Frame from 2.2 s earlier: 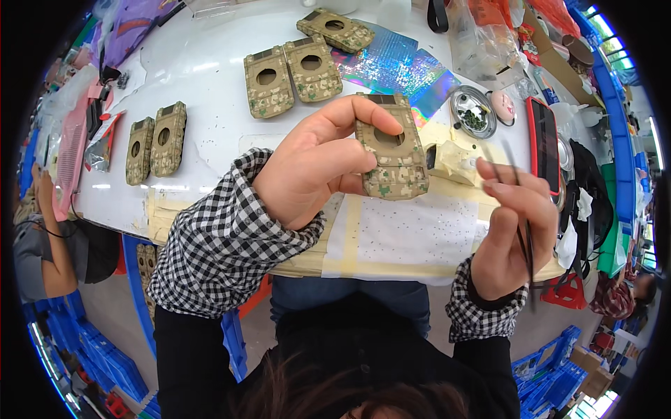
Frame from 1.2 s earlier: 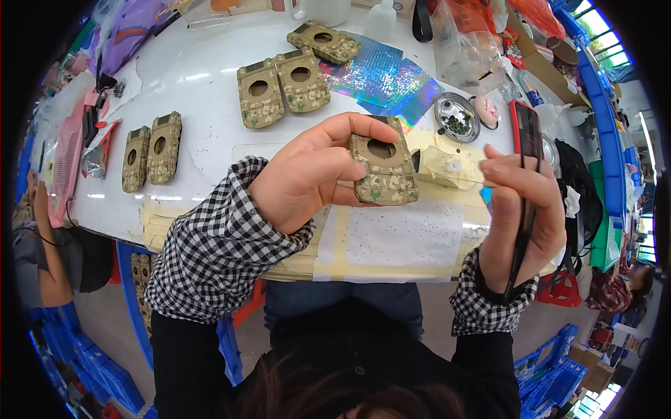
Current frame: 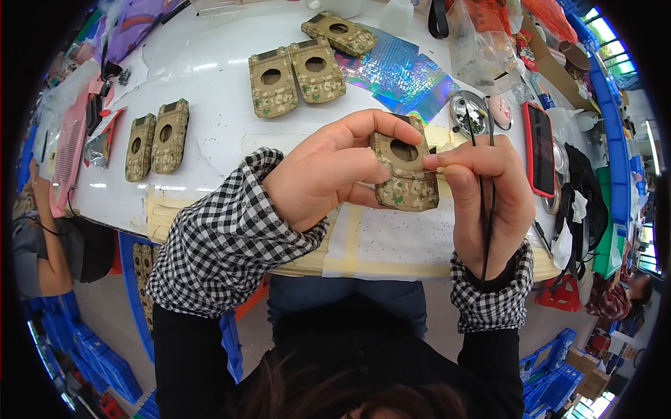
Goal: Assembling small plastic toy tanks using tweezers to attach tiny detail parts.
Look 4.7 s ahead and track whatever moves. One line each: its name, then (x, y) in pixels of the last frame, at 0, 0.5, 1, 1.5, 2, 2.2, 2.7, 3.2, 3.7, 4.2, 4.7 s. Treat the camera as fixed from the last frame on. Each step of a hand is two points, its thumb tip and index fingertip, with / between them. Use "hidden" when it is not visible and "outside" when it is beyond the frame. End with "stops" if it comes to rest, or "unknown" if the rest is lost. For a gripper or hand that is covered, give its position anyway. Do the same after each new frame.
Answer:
camouflage toy tank hull: (405, 163) (405, 164) (405, 164) (405, 164) (403, 162) (402, 160) (399, 158) (402, 162) (404, 165) (404, 165) (393, 149)
black tweezers: (486, 195) (486, 195) (486, 195) (487, 194) (543, 210) (533, 204) (540, 220) (494, 199) (487, 200) (484, 199) (512, 196)
thin glue applicator needle: (432, 171) (432, 171) (432, 171) (432, 171) (502, 173) (500, 167) (504, 175) (444, 171) (436, 172) (433, 173) (483, 156)
left hand: (390, 170)/(416, 137) (389, 171)/(415, 138) (390, 170)/(416, 139) (390, 170)/(416, 139) (386, 171)/(414, 138) (384, 166)/(410, 136) (380, 150)/(405, 133) (384, 154)/(408, 137) (386, 160)/(413, 137) (386, 159)/(413, 138) (368, 112)/(378, 93)

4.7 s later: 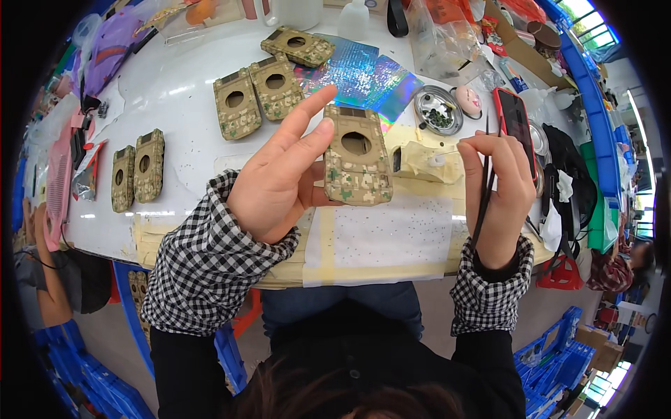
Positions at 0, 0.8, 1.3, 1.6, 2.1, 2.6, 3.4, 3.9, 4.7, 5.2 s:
camouflage toy tank hull: (356, 155) (369, 170) (370, 172) (369, 172) (359, 164) (357, 166) (352, 163) stops
black tweezers: (485, 186) (462, 191) (458, 193) (463, 189) (478, 187) (499, 242) (475, 245) (475, 245) (481, 234) (482, 237)
thin glue applicator needle: (452, 150) (406, 169) (402, 170) (407, 169) (443, 155) (438, 158) stops
left hand: (325, 124)/(338, 101) (338, 128)/(360, 122) (340, 130)/(362, 124) (339, 130)/(361, 123) (326, 122)/(350, 117) (325, 126)/(349, 115) unknown
right hand: (465, 147)/(475, 148) (412, 163)/(421, 160) (406, 162)/(416, 161) (421, 160)/(424, 158) (456, 150)/(467, 148) (473, 227)/(493, 194) (451, 234)/(449, 228) (451, 235)/(448, 229) (459, 224)/(452, 220) (456, 231)/(450, 225)

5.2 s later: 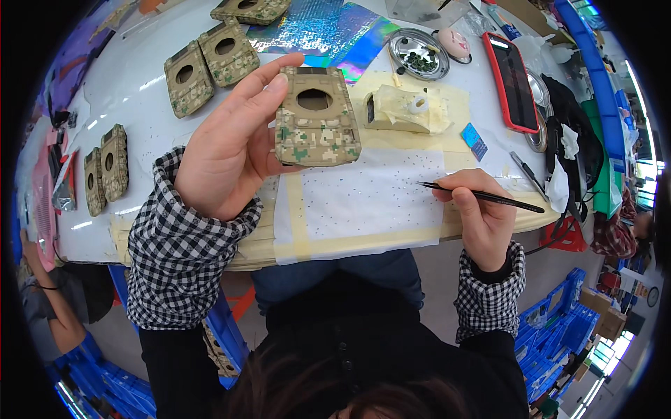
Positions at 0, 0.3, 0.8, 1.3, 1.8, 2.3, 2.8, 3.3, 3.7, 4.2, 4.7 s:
camouflage toy tank hull: (317, 116) (317, 117) (317, 116) (318, 117) (322, 122) (323, 124) (322, 124) (323, 132) (328, 152) (329, 154) (326, 144)
black tweezers: (482, 196) (479, 190) (479, 189) (480, 189) (479, 189) (478, 191) (479, 191) (492, 180) (464, 146) (459, 161) (464, 135)
left hand: (270, 79)/(305, 64) (271, 79)/(306, 65) (271, 78)/(306, 64) (272, 82)/(296, 56) (279, 83)/(312, 62) (280, 86)/(321, 85) (278, 83)/(319, 87) (292, 97)/(318, 119) (329, 139)/(343, 148) (331, 150)/(339, 152) (328, 134)/(337, 141)
right hand: (452, 189)/(444, 182) (450, 184)/(441, 179) (454, 183)/(441, 181) (453, 183)/(442, 179) (452, 185)/(441, 179) (449, 186)/(441, 180) (452, 186)/(442, 182) (471, 177)/(450, 169) (406, 161)/(401, 129) (390, 183)/(382, 144) (418, 140)/(397, 117)

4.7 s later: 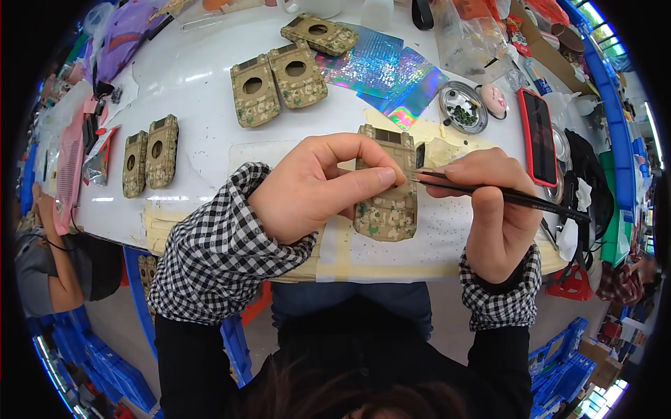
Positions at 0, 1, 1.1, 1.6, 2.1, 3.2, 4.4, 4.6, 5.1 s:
black tweezers: (500, 195) (492, 184) (491, 184) (486, 208) (480, 212) (477, 215) (481, 217) (480, 217) (470, 223)
left hand: (390, 176)/(394, 182) (388, 167)/(396, 171) (389, 166)/(396, 172) (375, 163)/(399, 154) (375, 167)/(399, 155) (376, 167)/(400, 155) (365, 187)/(396, 154) stops
right hand: (466, 194)/(451, 173) (479, 176)/(443, 163) (476, 174)/(443, 159) (435, 211)/(432, 190) (421, 225)/(424, 194) (417, 225)/(420, 194) (436, 234)/(428, 193) (434, 236)/(427, 195) (413, 235)/(416, 197)

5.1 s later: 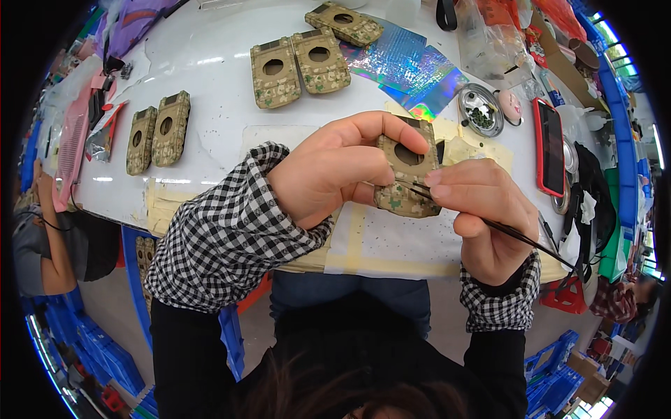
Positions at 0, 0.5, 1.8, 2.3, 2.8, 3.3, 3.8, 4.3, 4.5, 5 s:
black tweezers: (490, 222) (487, 221) (496, 214) (496, 215) (497, 207) (496, 206) (492, 209) stops
right hand: (433, 231)/(438, 193) (430, 228)/(438, 191) (445, 216)/(447, 188) (446, 218)/(447, 190) (460, 211)/(454, 182) (453, 206)/(451, 177) (440, 212)/(446, 179) (438, 210)/(445, 180) (439, 207)/(445, 181) (442, 203)/(445, 182)

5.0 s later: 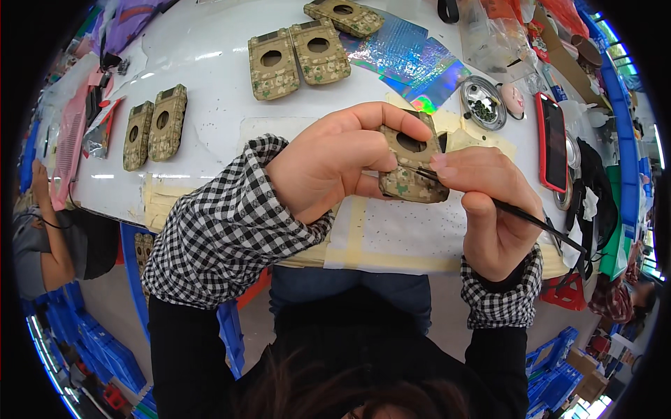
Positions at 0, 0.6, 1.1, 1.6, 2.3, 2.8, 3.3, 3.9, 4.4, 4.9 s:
camouflage toy tank hull: (412, 157) (410, 153) (405, 146) (407, 154) (410, 160) (407, 159) (400, 156) (396, 154) (398, 156) hidden
black tweezers: (497, 204) (551, 197) (510, 186) (526, 208) (505, 193) (535, 195) (525, 234) (501, 240) stops
thin glue applicator needle: hidden hidden (481, 152) (476, 178) (451, 166) (502, 151) (486, 158) stops
left hand: (397, 155)/(422, 135) (392, 151)/(421, 131) (381, 131)/(411, 127) (386, 137)/(414, 134) (392, 143)/(419, 138) (387, 141)/(417, 138) (382, 130)/(408, 134) stops
right hand: (445, 197)/(448, 174) (556, 206)/(521, 166) (488, 159)/(501, 148) (477, 175)/(496, 162) (466, 161)/(470, 159) (516, 150)/(526, 150) (504, 218)/(529, 191) (482, 223)/(476, 216) stops

